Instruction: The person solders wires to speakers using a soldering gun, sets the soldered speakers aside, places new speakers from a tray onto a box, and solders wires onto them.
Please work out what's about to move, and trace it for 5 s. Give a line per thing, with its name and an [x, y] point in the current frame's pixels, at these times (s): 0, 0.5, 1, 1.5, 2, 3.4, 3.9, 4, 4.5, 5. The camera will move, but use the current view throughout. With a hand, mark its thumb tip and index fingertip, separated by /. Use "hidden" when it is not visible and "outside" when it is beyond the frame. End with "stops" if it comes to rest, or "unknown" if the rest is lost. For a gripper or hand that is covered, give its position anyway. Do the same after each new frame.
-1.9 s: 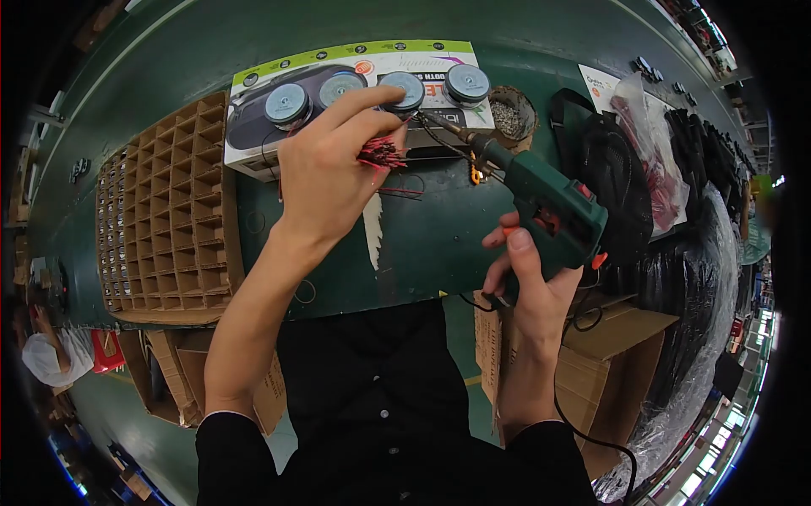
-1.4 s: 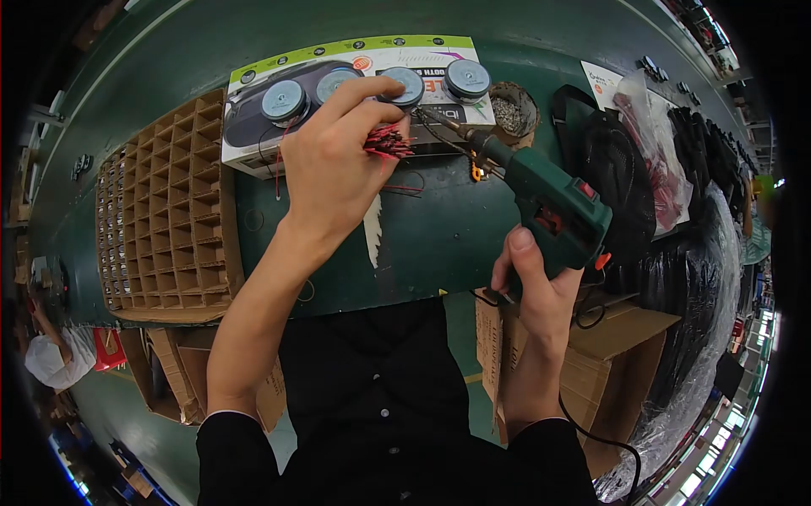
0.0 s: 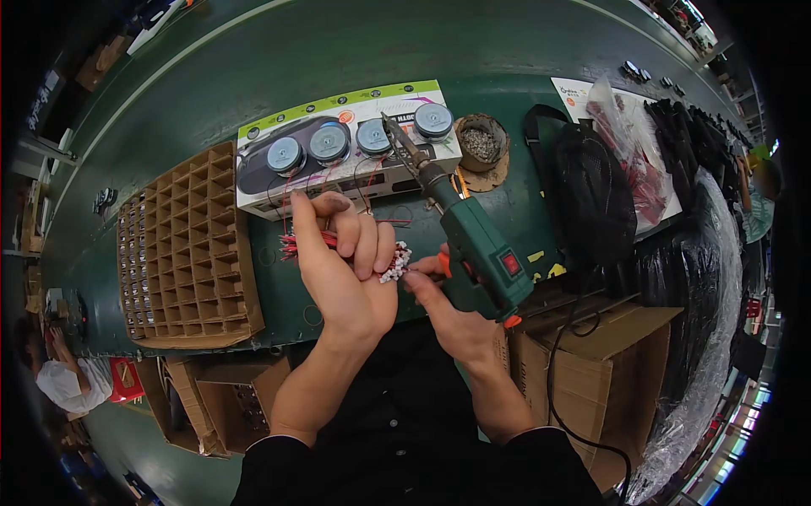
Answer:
green soldering gun: [482, 250] [560, 250] [508, 211] [522, 155] [454, 97] [539, 259] [547, 254] [553, 256] [553, 244] [546, 224]
bundle of red and black wires: [323, 244] [369, 245] [397, 257] [380, 252] [343, 191] [400, 185] [398, 182] [398, 183] [367, 185] [408, 177]
red and black wire lead: hidden [449, 236] [435, 235] [441, 219] [396, 165] hidden hidden hidden [406, 149] hidden
left hand: [287, 196]/[337, 203] [429, 209]/[433, 196] [429, 253]/[434, 233] [424, 226]/[426, 211] [390, 174]/[391, 166] [403, 158]/[400, 153] [402, 158]/[400, 152] [403, 158]/[400, 152] [385, 169]/[401, 144] [422, 165]/[418, 154]
right hand: [404, 282]/[420, 260] [476, 262]/[518, 234] [445, 246]/[468, 214] [457, 200]/[479, 163] [437, 133]/[457, 102] [493, 278]/[501, 264] [515, 273]/[512, 250] [514, 272]/[513, 248] [525, 263]/[517, 248] [518, 245]/[511, 236]

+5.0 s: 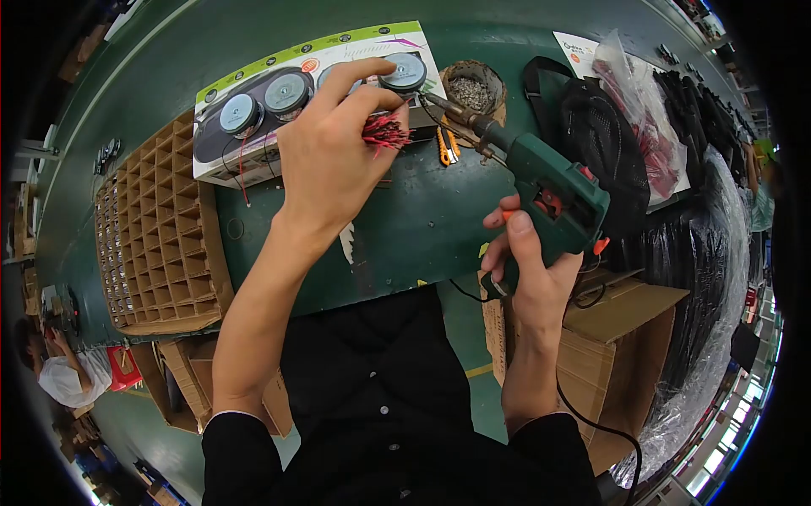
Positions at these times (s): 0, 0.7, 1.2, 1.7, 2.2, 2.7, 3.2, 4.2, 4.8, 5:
green soldering gun: [553, 187] [554, 192] [580, 185] [553, 168] [511, 218] stops
bundle of red and black wires: [384, 130] [392, 123] [389, 120] [388, 212] [348, 216] stops
small round silver speaker: [241, 115] [241, 115] [241, 115] [241, 115] [248, 109] [284, 44] [304, 16] [380, 2] stops
small round silver speaker: [288, 94] [288, 94] [288, 94] [288, 94] [288, 94] [241, 10] [172, 45] stops
small round silver speaker: [335, 80] [335, 80] [335, 80] [335, 80] [335, 80] outside [211, 14] stops
small round silver speaker: [403, 72] [403, 72] [403, 72] [403, 72] [403, 72] outside [227, 8] stops
small round silver speaker: hidden hidden hidden hidden hidden hidden hidden [113, 185] [97, 161] hidden
left hand: [397, 113]/[391, 100] [404, 114]/[396, 101] [408, 109]/[397, 101] [403, 177]/[398, 158] [249, 112]/[226, 75] [261, 27]/[259, 5] [243, 14]/[233, 6] [118, 211]/[110, 215] [109, 216]/[110, 213] [112, 213]/[113, 207]
right hand: [518, 211]/[509, 200] [514, 219]/[503, 221] [567, 194]/[536, 190] [540, 186]/[523, 186] [442, 96]/[424, 45] outside outside [117, 183]/[116, 175] [91, 154]/[97, 154] [95, 181]/[101, 178]

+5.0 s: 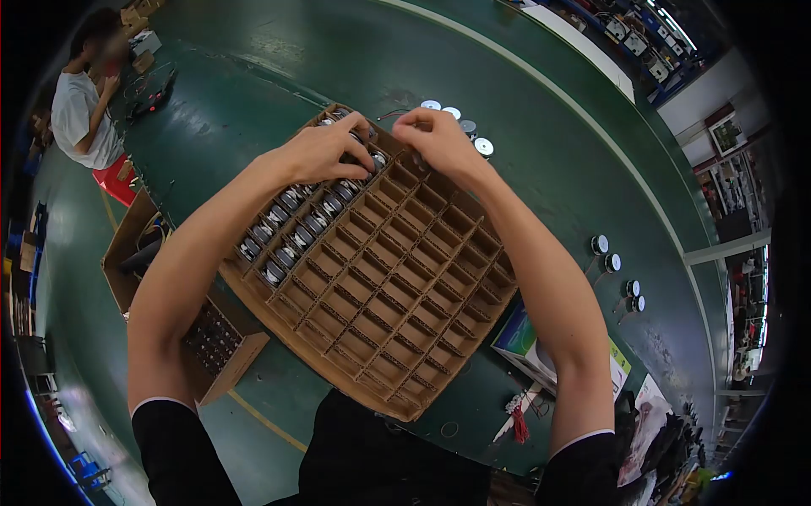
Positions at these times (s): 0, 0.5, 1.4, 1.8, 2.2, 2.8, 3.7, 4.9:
small round silver speaker: [350, 154] [312, 107] [495, 258] [574, 342] [583, 358] [586, 321] [580, 360] [577, 365]
small round silver speaker: hidden hidden [384, 104] [612, 312] [586, 357] [589, 370] stops
small round silver speaker: [378, 161] [377, 157] [629, 342] [621, 396] [606, 387] [605, 380] [607, 380] [605, 387]
small round silver speaker: hidden hidden [624, 391] [616, 432] [624, 427] [633, 420] hidden hidden
left hand: [362, 174]/[365, 166] [308, 63]/[324, 77] [388, 101]/[377, 110] [621, 333]/[623, 297] [579, 370]/[611, 355] [614, 295]/[603, 300] [568, 354]/[601, 344] [576, 385]/[596, 362]
right hand: [396, 129]/[395, 129] [383, 155]/[379, 152] [652, 355]/[642, 326] [636, 408]/[634, 380] [608, 401]/[613, 388] [655, 405]/[643, 394] [596, 399]/[619, 375] [596, 402]/[617, 381]

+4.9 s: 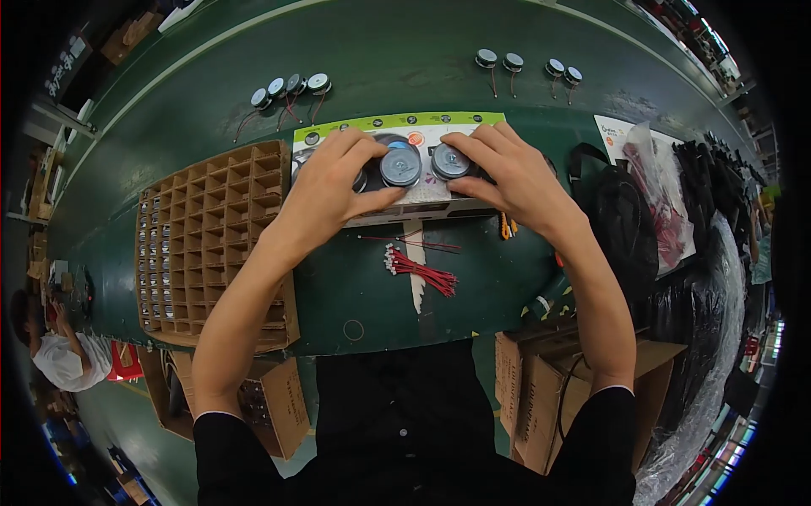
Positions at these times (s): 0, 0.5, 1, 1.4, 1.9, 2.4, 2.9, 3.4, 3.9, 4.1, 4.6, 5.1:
green soldering gun: [555, 281] [555, 281] [555, 281] [573, 260] [618, 276] [556, 310] [528, 305] [612, 305] [565, 276] [486, 256] [504, 242] [307, 144]
bundle of red and black wires: [422, 271] [422, 271] [422, 271] [439, 283] [355, 276] [397, 304] [385, 280] [316, 262] [372, 263] [379, 275] [368, 315] [261, 225]
small round silver speaker: [357, 180] [357, 180] [357, 180] [357, 180] [357, 180] [357, 180] [357, 180] [357, 180] [357, 180] [357, 180] [357, 180] [333, 182]
red and black wire lead: hidden hidden hidden hidden hidden hidden hidden [507, 248] [425, 292] [419, 277] [404, 273] [285, 264]
left hand: [394, 191]/[383, 151] [452, 196]/[458, 143] [467, 274]/[482, 247] [412, 293]/[422, 278] [393, 266]/[409, 269] [409, 266]/[469, 280] [404, 240]/[445, 270] [350, 224]/[359, 243] [424, 265]/[431, 251] [418, 279]/[421, 263] [388, 278]/[390, 266] [299, 217]/[303, 212]
right hand: [459, 185]/[456, 141] [506, 191]/[490, 141] [617, 167]/[615, 163] [549, 273]/[578, 279] [594, 303]/[585, 286] [473, 322]/[495, 308] [471, 306]/[519, 292] [521, 296]/[561, 277] [474, 295]/[492, 269] [432, 278]/[480, 229] [416, 280]/[432, 263] [335, 188]/[339, 138]

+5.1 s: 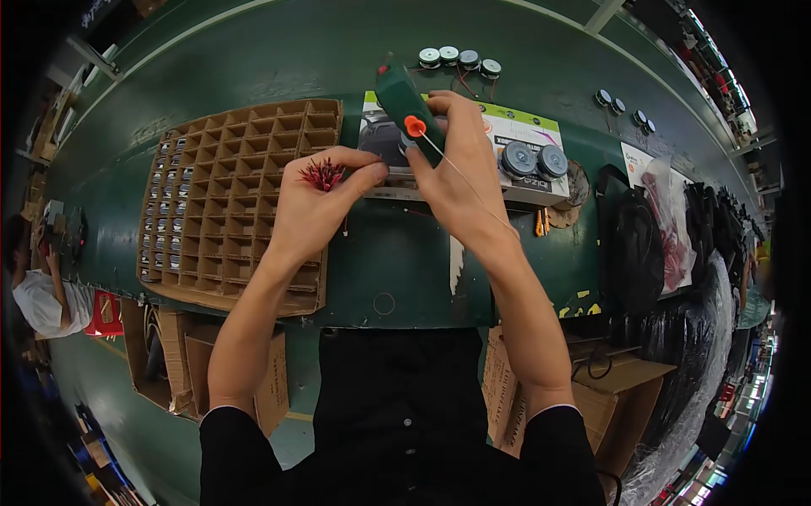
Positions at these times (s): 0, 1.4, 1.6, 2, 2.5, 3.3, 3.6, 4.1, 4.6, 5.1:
green soldering gun: [403, 101] [504, 260] [513, 260] [518, 268] [516, 256] [523, 245] [523, 244] [516, 247] [545, 267] [541, 280]
bundle of red and black wires: [322, 175] [376, 158] [375, 157] [372, 159] [358, 178] [398, 186] [396, 185] [398, 186] [398, 189] [341, 254]
red and black wire lead: [347, 218] [395, 154] [395, 154] [396, 153] [397, 162] hidden hidden hidden hidden [397, 178]
left hand: [375, 171]/[377, 167] [388, 157]/[385, 152] [388, 157]/[384, 152] [389, 158]/[386, 154] [392, 166]/[392, 152] [411, 164]/[407, 153] [411, 164]/[411, 154] [409, 164]/[409, 156] [413, 164]/[410, 157] [349, 197]/[393, 171]
right hand: [413, 152]/[431, 105] [458, 278]/[468, 261] [470, 280]/[476, 255] [478, 286]/[478, 268] [486, 271]/[477, 259] [491, 263]/[481, 254] [492, 262]/[482, 254] [485, 264]/[478, 283] [510, 290]/[497, 270] [443, 299]/[490, 249]

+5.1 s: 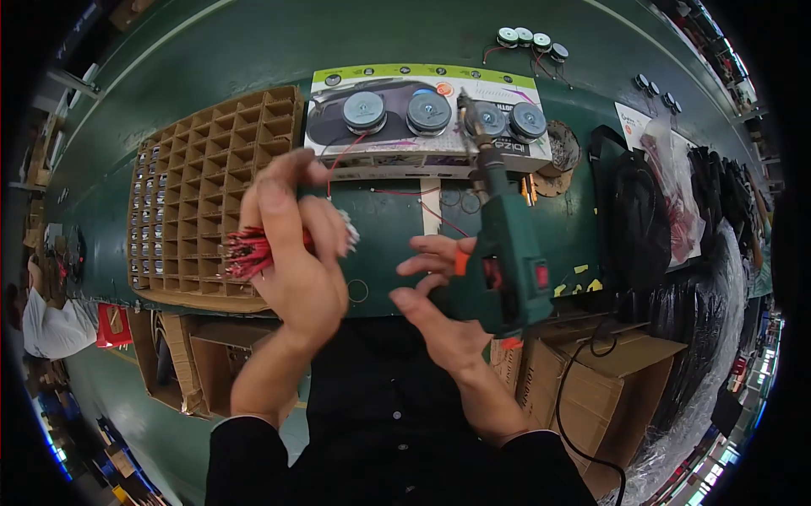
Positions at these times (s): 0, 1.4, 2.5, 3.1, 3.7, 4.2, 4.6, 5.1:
green soldering gun: [513, 259] [559, 252] [525, 209] [543, 205] [539, 248] [540, 227] [547, 223] [554, 236]
bundle of red and black wires: [260, 249] [348, 223] [367, 242] [378, 255] [379, 165] stops
red and black wire lead: hidden [449, 233] [437, 226] [441, 224] [411, 137] stops
left hand: [260, 188]/[311, 151] [421, 196]/[429, 185] [429, 244]/[431, 224] [430, 235]/[435, 215] [403, 146]/[402, 139] stops
right hand: [395, 287]/[449, 227] [463, 263]/[508, 238] [441, 246]/[478, 206] [456, 228]/[484, 199] [500, 272]/[502, 240] [499, 251]/[497, 237] [505, 246]/[503, 233] [520, 260]/[510, 244]

